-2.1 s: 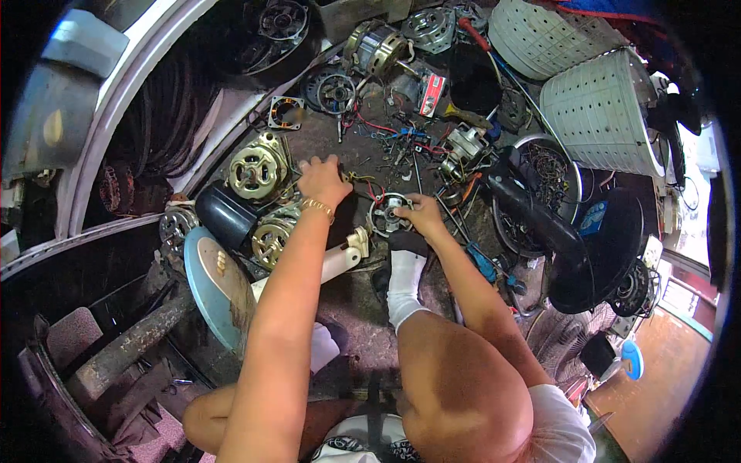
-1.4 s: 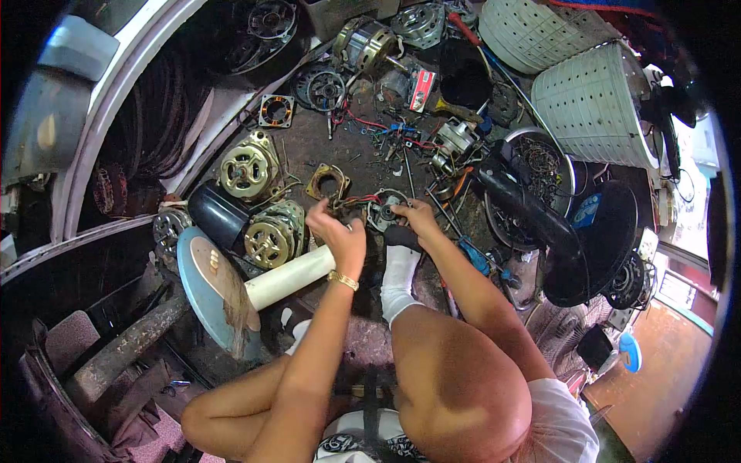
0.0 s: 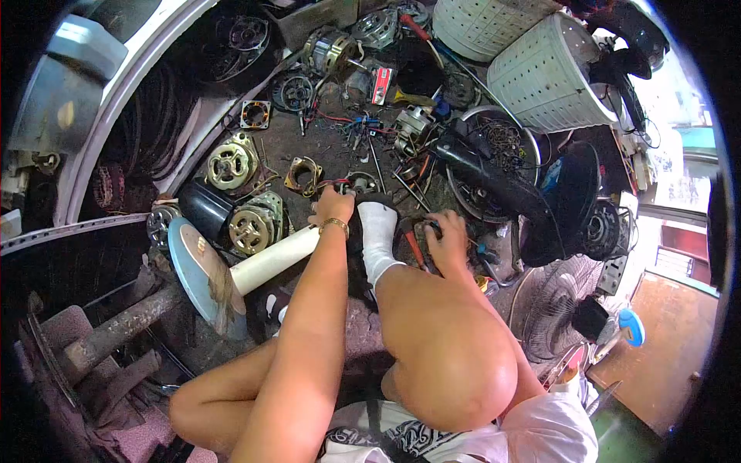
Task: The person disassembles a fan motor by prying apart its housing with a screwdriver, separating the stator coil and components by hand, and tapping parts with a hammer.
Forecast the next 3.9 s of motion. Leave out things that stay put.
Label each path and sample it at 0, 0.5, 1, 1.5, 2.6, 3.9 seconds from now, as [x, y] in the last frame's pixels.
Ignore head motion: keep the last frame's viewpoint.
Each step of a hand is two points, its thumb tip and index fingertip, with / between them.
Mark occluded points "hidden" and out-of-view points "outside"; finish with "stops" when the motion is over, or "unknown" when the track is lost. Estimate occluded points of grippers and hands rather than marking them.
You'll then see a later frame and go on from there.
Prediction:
long blue-handled screwdriver: [433, 225] [446, 222] [447, 207] [448, 187] [461, 251] [443, 214]
claw hammer with red handle: [415, 247] [415, 247] [415, 247] [415, 247] [415, 247] [466, 243]
left hand: [354, 194]/[332, 187] [350, 208]/[331, 192] [444, 220]/[471, 194] [427, 181]/[456, 162] [464, 248]/[476, 252] [442, 222]/[444, 205]
right hand: [428, 230]/[431, 218] [448, 240]/[452, 215] [444, 229]/[456, 193] [457, 194]/[462, 181] [503, 194]/[500, 208] [468, 253]/[470, 246]

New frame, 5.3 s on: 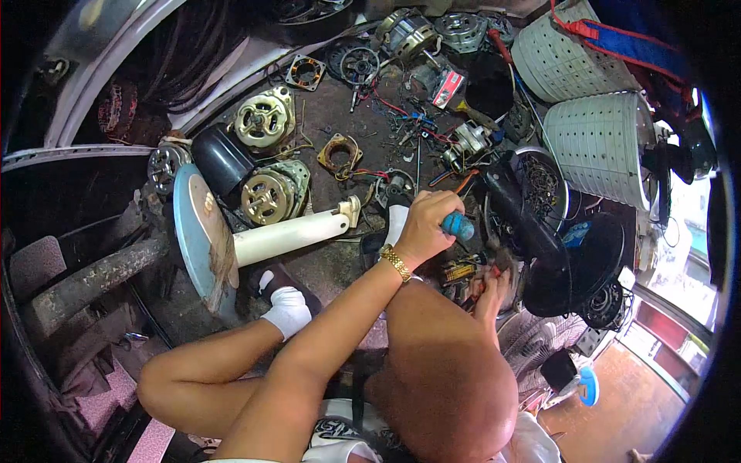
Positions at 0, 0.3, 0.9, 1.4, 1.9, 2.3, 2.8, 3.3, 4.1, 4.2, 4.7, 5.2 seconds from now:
long blue-handled screwdriver: [454, 223] [454, 215] [458, 222] [458, 141] [462, 155] [455, 153] [450, 157] [456, 157] [445, 147] [445, 146] [437, 135] [450, 148]
claw hammer with red handle: [498, 266] [530, 267] [527, 280] [578, 238] [563, 229] [613, 188] [573, 175] [556, 179] [597, 135] [538, 140] [568, 153] [565, 187]
left hand: [460, 223]/[458, 215] [456, 219]/[456, 205] [459, 225]/[459, 213] [467, 166]/[458, 125] [464, 182]/[468, 145] [458, 179]/[460, 147] [451, 181]/[452, 152] [452, 179]/[459, 149] [441, 171]/[445, 136] [443, 170]/[447, 133] [438, 161]/[435, 124] [459, 173]/[451, 125]
right hand: [488, 272]/[489, 267] [523, 263]/[530, 232] [504, 269]/[505, 253] [570, 237]/[559, 238] [549, 227]/[539, 229] [592, 176]/[574, 182] [544, 170]/[539, 168] [533, 179]/[529, 173] [567, 137]/[555, 131] [510, 150]/[516, 145] [545, 156]/[543, 161] [551, 188]/[545, 199]

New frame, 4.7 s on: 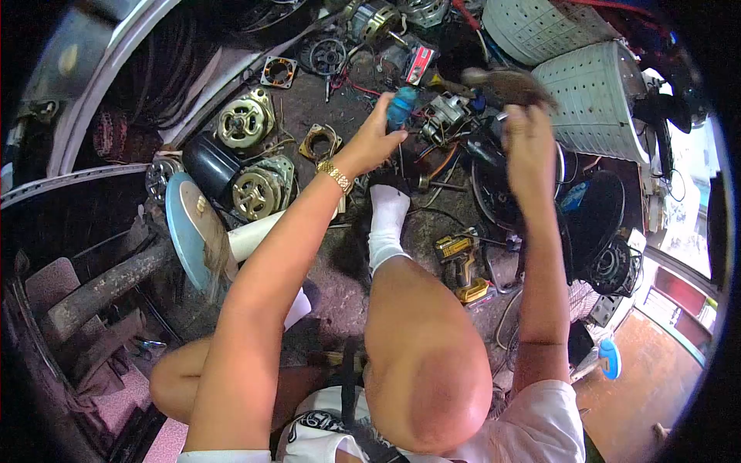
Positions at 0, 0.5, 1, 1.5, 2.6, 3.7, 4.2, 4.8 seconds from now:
long blue-handled screwdriver: [401, 109] [416, 119] [410, 126] [410, 123] [536, 192] [407, 116] [409, 128] [412, 128]
claw hammer with red handle: [514, 93] [526, 131] [473, 94] [557, 133] [626, 242] [510, 121] [498, 120] [531, 85]
left hand: [406, 134]/[398, 99] [428, 143]/[414, 97] [419, 149]/[413, 109] [421, 145]/[416, 111] [541, 234]/[554, 188] [423, 138]/[425, 114] [422, 148]/[423, 121] [425, 146]/[424, 127]
right hand: [508, 108]/[511, 116] [526, 143]/[522, 157] [472, 112]/[475, 102] [549, 146]/[541, 139] [621, 257]/[618, 240] [504, 132]/[497, 142] [498, 132]/[490, 137] [528, 101]/[522, 102]

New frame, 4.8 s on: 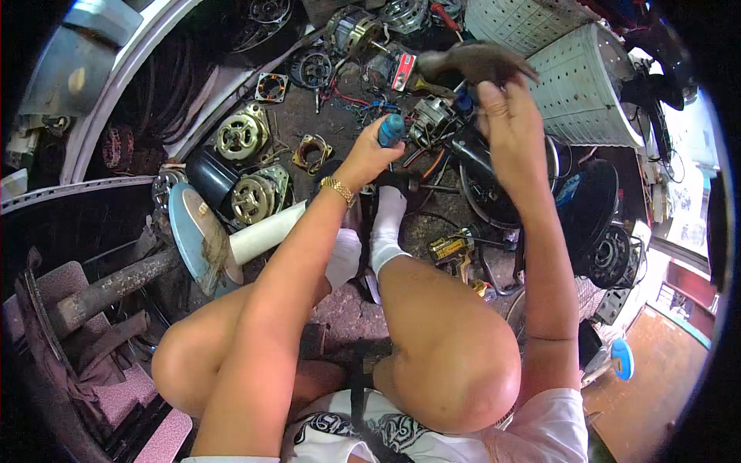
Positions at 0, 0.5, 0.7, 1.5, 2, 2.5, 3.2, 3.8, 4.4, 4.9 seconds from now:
long blue-handled screwdriver: [390, 131] [398, 133] [397, 131] [405, 136] [402, 133] [404, 133] [406, 135] [402, 141] [384, 144] [379, 142]
claw hammer with red handle: [484, 69] [468, 91] [535, 67] [479, 105] [470, 102] [565, 69] [505, 84] [460, 123] [469, 133] [474, 119]
left hand: [404, 147]/[402, 129] [407, 156]/[407, 147] [407, 154]/[406, 146] [413, 161]/[415, 153] [408, 160]/[414, 149] [406, 163]/[411, 151] [404, 166]/[411, 155] [401, 169]/[410, 159] [373, 164]/[389, 159] [369, 169]/[381, 162]
right hand: [479, 84]/[480, 89] [465, 109]/[467, 101] [500, 95]/[504, 98] [475, 119]/[477, 121] [468, 119]/[471, 119] [528, 92]/[526, 111] [499, 107]/[497, 111] [461, 137]/[467, 136] [466, 146]/[470, 142] [457, 137]/[462, 125]

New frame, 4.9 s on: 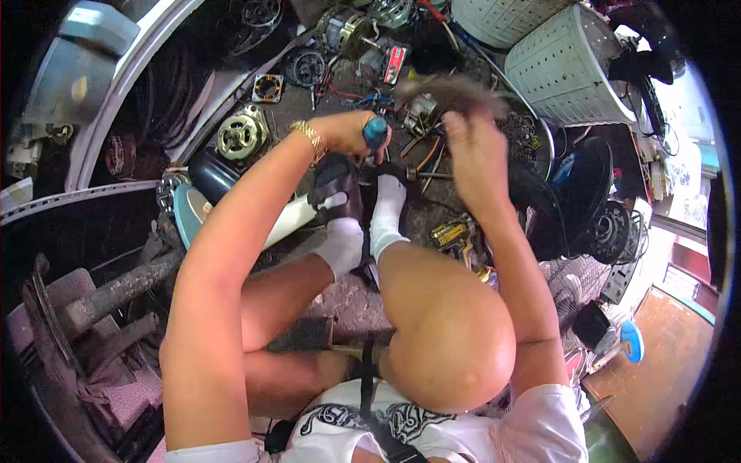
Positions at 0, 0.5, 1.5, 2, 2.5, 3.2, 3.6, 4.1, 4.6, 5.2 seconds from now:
square brass-colored stator with wires: [308, 145] [308, 145] [308, 145] [308, 145] [305, 145] [358, 109] [380, 123] [382, 131] [380, 132] [380, 137]
round silver motor end housing: hidden hidden [363, 166] [357, 154] [336, 153] [327, 138] stops
long blue-handled screwdriver: [374, 133] [420, 76] [408, 234] stops
claw hammer with red handle: [459, 98] [500, 128] [431, 249] [425, 256] [421, 261] stops
left hand: [365, 157]/[376, 150] [463, 149]/[455, 116] [363, 171]/[347, 166] [363, 164]/[348, 163] [365, 165]/[343, 162] [354, 177]/[336, 159] [359, 142]/[358, 142] [356, 142]/[355, 134] [357, 148]/[353, 144] [349, 150]/[347, 150]
right hand: [444, 117]/[449, 106] [458, 155]/[482, 122] [424, 262]/[430, 254] [415, 245]/[417, 225] [310, 134]/[304, 123] [361, 112]/[369, 97] [381, 123]/[386, 108] [377, 116]/[382, 122] [374, 118]/[380, 118] [381, 119]/[380, 124]

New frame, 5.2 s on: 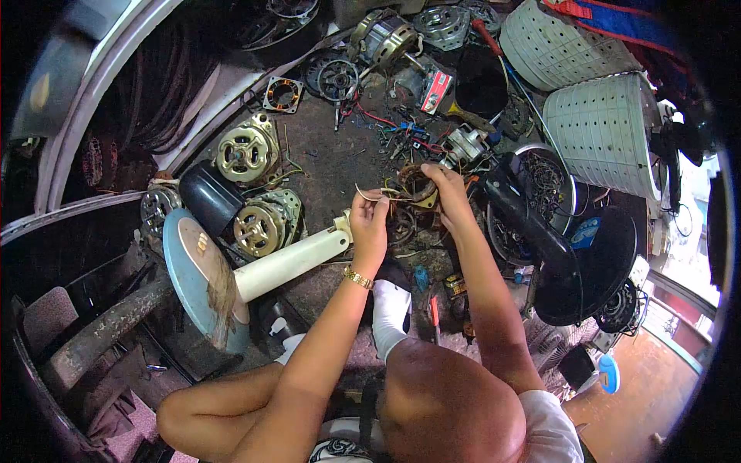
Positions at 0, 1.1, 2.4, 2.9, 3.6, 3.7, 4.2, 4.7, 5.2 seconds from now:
square brass-colored stator with wires: [420, 186] [425, 183] [397, 204] [401, 205] [346, 185] stops
left hand: [384, 198]/[381, 197] [381, 208]/[381, 194] [393, 236]/[391, 217] [390, 231]/[389, 223] [349, 203]/[343, 198] [352, 206]/[346, 200] [361, 209]/[334, 199] [345, 205]/[328, 187] [354, 213]/[360, 197]
right hand: [425, 165]/[419, 166] [422, 157]/[417, 167] [391, 187]/[388, 189] [393, 190]/[392, 187] [347, 166]/[348, 155] [361, 179]/[357, 170] [360, 204]/[353, 195] stops

